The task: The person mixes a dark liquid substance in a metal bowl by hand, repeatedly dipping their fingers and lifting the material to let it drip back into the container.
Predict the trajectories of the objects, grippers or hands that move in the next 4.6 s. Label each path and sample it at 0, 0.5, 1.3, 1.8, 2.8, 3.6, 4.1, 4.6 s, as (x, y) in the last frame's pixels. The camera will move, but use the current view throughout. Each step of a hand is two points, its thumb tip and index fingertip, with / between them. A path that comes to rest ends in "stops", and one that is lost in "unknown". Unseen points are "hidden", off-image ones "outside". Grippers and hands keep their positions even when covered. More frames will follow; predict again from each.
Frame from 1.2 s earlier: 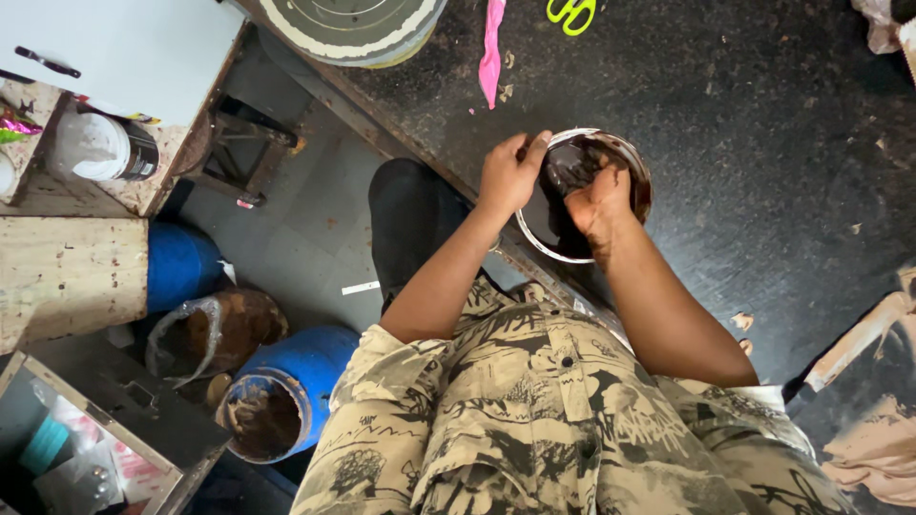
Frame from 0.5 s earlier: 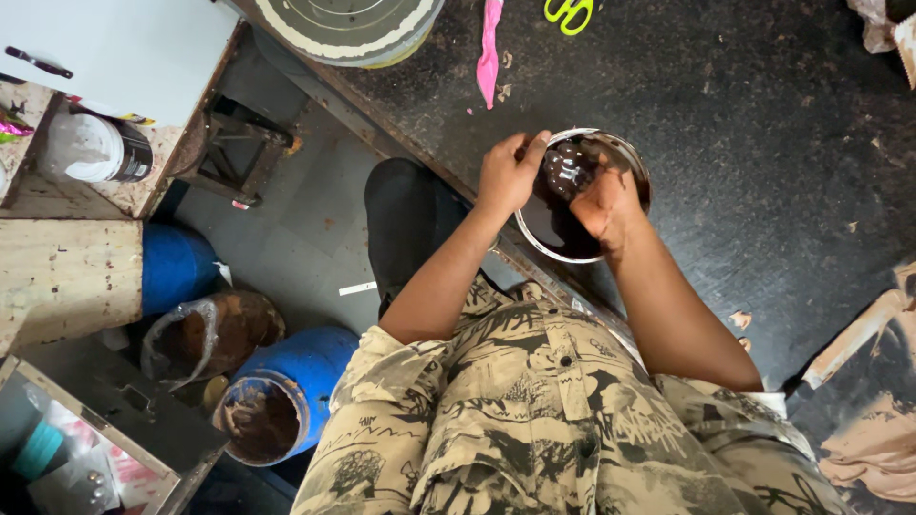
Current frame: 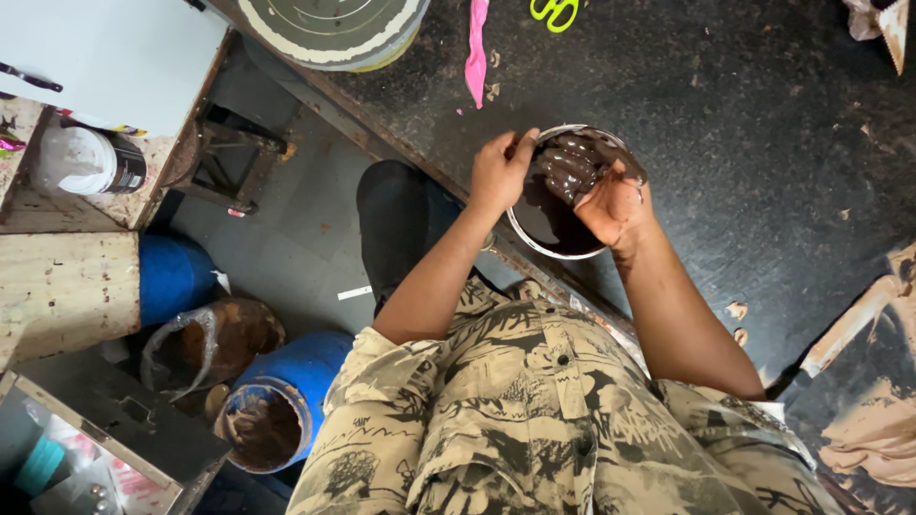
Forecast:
right hand: (602, 144)/(573, 137) (649, 142)/(577, 131) (676, 139)/(581, 115) (659, 140)/(568, 131) (578, 208)/(577, 204) (573, 215)/(563, 205) (570, 213)/(563, 206) (565, 208)/(559, 187)

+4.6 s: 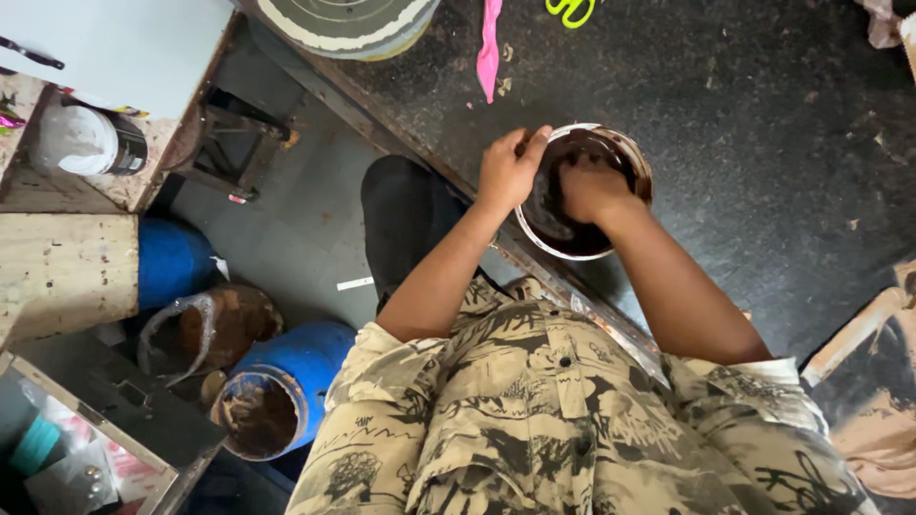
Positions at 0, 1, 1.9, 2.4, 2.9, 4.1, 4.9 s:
white-rimmed round mixing container: (584, 190) (585, 191) (580, 191) (582, 190) (581, 191) (581, 194) (613, 201)
left hand: (546, 130)/(533, 149) (548, 130)/(537, 147) (542, 130)/(535, 143) (545, 129)/(534, 150) (542, 130)/(534, 147) (543, 131)/(531, 152) (596, 135)/(578, 141)
right hand: (572, 208)/(567, 188) (570, 217)/(575, 212) (611, 142)/(569, 132) (605, 150)/(582, 146) (599, 168)/(585, 136) (831, 119)/(646, 100) (590, 205)/(601, 184)

